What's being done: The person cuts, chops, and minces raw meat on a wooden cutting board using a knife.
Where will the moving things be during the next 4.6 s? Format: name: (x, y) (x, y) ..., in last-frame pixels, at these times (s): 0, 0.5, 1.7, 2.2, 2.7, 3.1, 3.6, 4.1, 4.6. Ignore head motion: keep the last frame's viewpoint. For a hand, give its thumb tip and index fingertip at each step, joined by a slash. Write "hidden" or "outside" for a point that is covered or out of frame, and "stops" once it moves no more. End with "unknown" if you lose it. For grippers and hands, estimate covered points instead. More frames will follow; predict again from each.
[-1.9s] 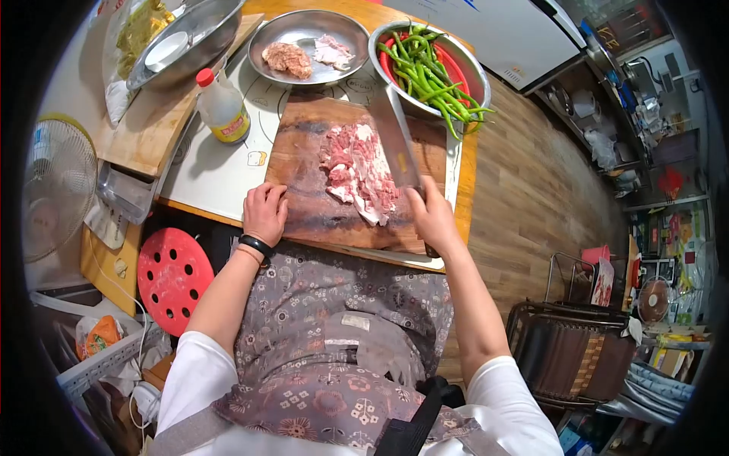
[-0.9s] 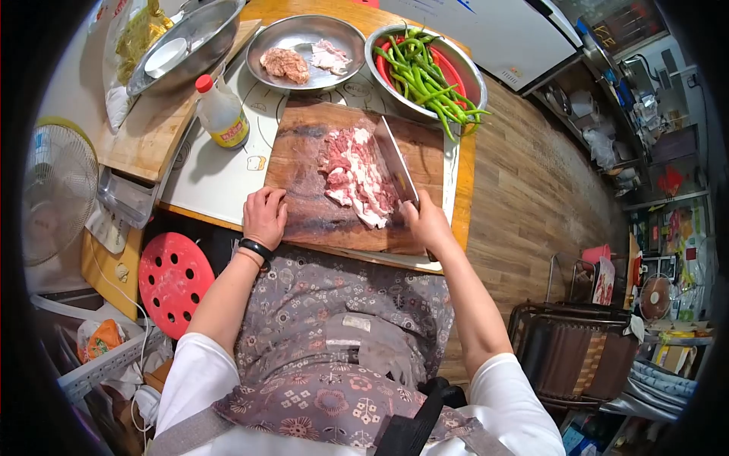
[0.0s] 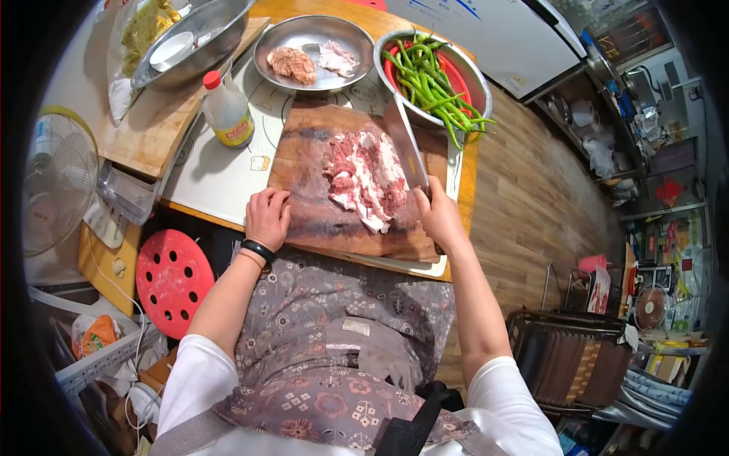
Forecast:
steel cleaver: (407, 145) (381, 160) (303, 201) (376, 170) (373, 178) (375, 97) (387, 168) (379, 154) (361, 115)
left hand: (285, 210)/(286, 195) (286, 207)/(286, 192) (297, 254)/(280, 230) (363, 226)/(361, 187) (340, 243)/(338, 205) (338, 213)/(326, 173) (343, 212)/(349, 181) (339, 207)/(348, 174) (326, 193)/(330, 158)
right hand: (415, 192)/(422, 185) (395, 205)/(402, 191) (422, 290)/(425, 275) (386, 253)/(374, 241) (421, 269)/(419, 264) (435, 281)/(434, 282) stops

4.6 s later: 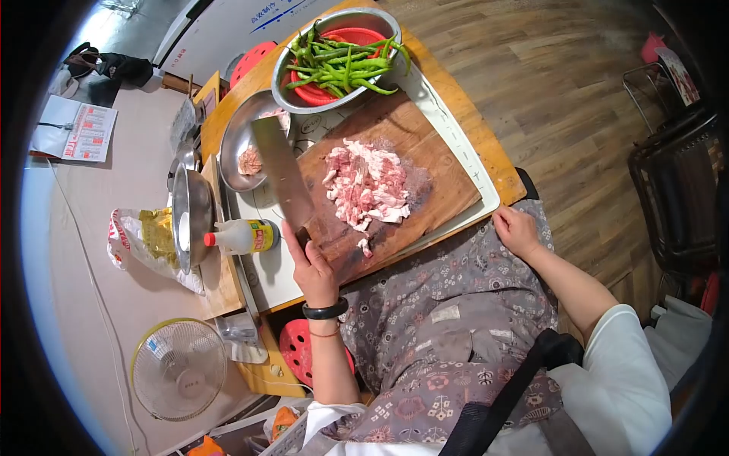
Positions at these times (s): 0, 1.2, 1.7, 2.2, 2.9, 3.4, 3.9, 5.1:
steel cleaver: (284, 173) (322, 167) (339, 174) (350, 176) (311, 172) (330, 170) (327, 181) (236, 159)
left hand: (319, 241)/(296, 220) (350, 244)/(330, 217) (346, 246)/(326, 219) (348, 233)/(330, 206) (331, 238)/(310, 214) (337, 228)/(318, 203) (334, 232)/(313, 211) (309, 252)/(252, 231)
right hand: (495, 217)/(498, 218) (498, 219)/(500, 220) (497, 217)/(499, 217) (497, 217)/(498, 218) (497, 216)/(499, 217) (498, 218)/(499, 219) (497, 217)/(498, 217) (361, 380)/(339, 347)

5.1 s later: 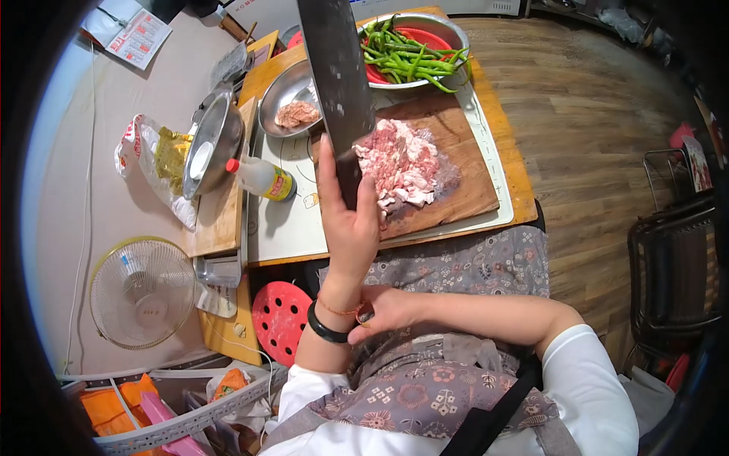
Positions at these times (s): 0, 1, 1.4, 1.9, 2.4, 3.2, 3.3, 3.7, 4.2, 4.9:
steel cleaver: (338, 71) (353, 134) (378, 115) (371, 120) (372, 113) (394, 130) (414, 124) (467, 152) (471, 148) (454, 150)
left hand: (364, 178)/(321, 138) (353, 217)/(331, 195) (357, 215)/(336, 189) (354, 214)/(336, 192) (354, 214)/(335, 192) (352, 211)/(336, 190) (343, 192)/(331, 176) (343, 122)/(344, 121) (342, 118)/(342, 121) (337, 137)/(341, 135)
right hand: (355, 338)/(338, 302) (389, 175)/(395, 162) (403, 163)/(410, 150) (402, 169)/(408, 158) (402, 152)/(410, 141) (423, 162)/(432, 154) (439, 163)/(443, 163) (483, 194)/(485, 196) (486, 190)/(485, 190) (478, 190)/(477, 187)

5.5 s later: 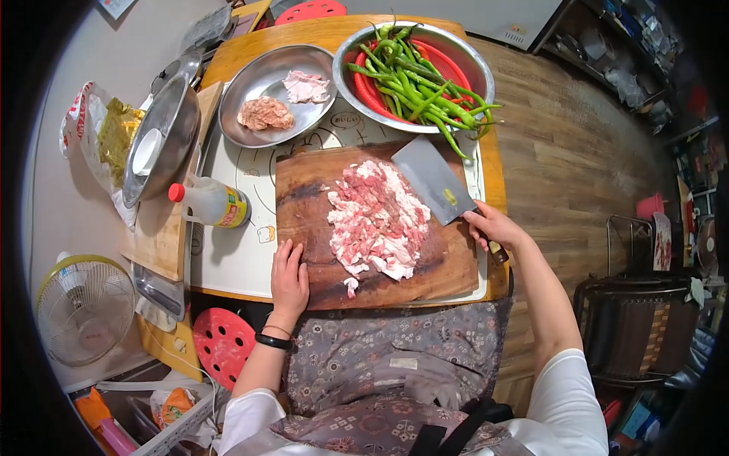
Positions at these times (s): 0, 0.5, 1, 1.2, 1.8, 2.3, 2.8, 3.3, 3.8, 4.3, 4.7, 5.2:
steel cleaver: (433, 180) (371, 157) (366, 239) (393, 246) (345, 318) (397, 209) (373, 212) (376, 220) (406, 215) (379, 239) (385, 226) (406, 217)
pile of chopped raw pork: (377, 220) (377, 220) (378, 236) (375, 245) (375, 245) (373, 231) (379, 220) stops
left hand: (302, 266)/(299, 245) (300, 267)/(299, 246) (302, 266)/(299, 246) (303, 268)/(299, 249) (274, 312)/(265, 295) (301, 264)/(297, 246) (304, 261)/(301, 243) (306, 267)/(300, 244) (304, 264)/(302, 242) (310, 277)/(306, 251) (306, 269)/(303, 245) (305, 266)/(299, 246)
right hand: (465, 214)/(460, 212) (417, 182)/(418, 181) (432, 270)/(415, 251) (445, 300)/(441, 275) (408, 345)/(390, 330) (435, 247)/(428, 239) (409, 283)/(411, 248) (411, 273)/(414, 250) (428, 265)/(437, 244) (401, 278)/(411, 252) (408, 275)/(416, 251) (435, 266)/(440, 247)

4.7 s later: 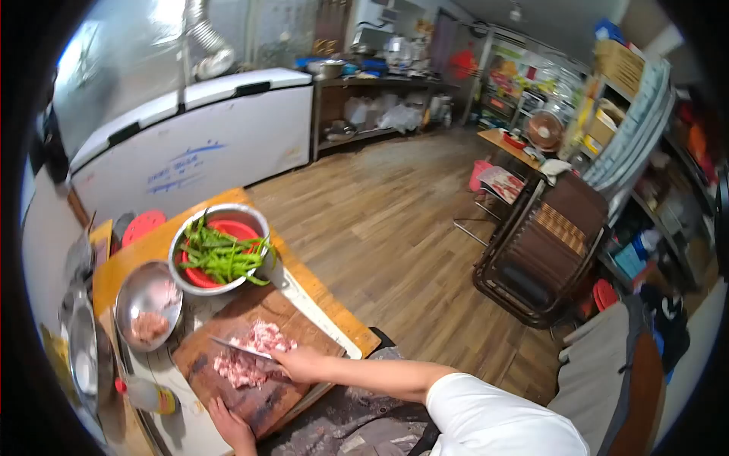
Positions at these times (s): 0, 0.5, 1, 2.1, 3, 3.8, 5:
steel cleaver: (243, 349) (254, 338) (236, 352) (241, 345) (234, 345) (241, 346) (210, 351)
right hand: (277, 369)/(273, 353) (291, 355)/(287, 342) (277, 373)/(273, 360) (278, 360)/(276, 348) (274, 363)/(268, 348) (276, 362)/(270, 347) (256, 377)/(250, 361)

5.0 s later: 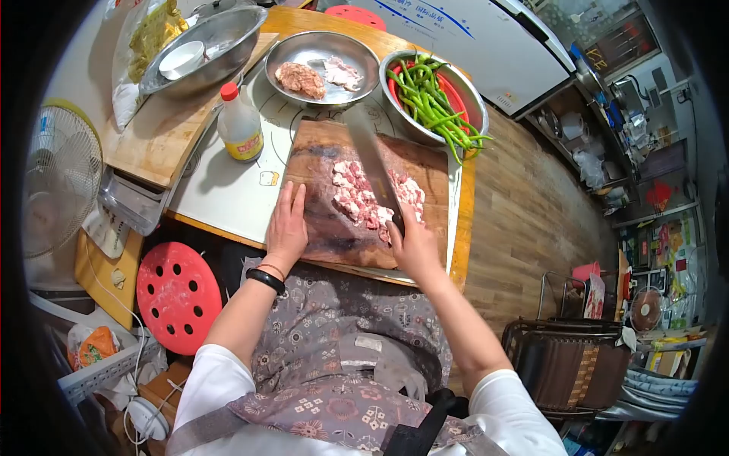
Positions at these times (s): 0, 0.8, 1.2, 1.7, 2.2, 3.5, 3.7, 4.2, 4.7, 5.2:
steel cleaver: (371, 160) (362, 176) (363, 187) (389, 169) (449, 248) (362, 196) (392, 167) (405, 194) (411, 161) (391, 172)
left hand: (298, 217)/(300, 186) (297, 216)/(298, 185) (297, 216)/(295, 185) (298, 216)/(296, 186) (299, 217)/(301, 190) (355, 248)/(351, 233) (362, 248)/(353, 208) (370, 236)/(381, 202) (376, 225)/(389, 189) (356, 221)/(367, 184)
right hand: (386, 222)/(395, 206) (383, 238)/(389, 222) (386, 234)/(393, 221) (397, 226)/(406, 209) (446, 286)/(446, 286) (384, 273)/(386, 248) (438, 271)/(442, 257) (454, 285)/(450, 283) (448, 286)/(446, 287) (447, 285)/(445, 286)

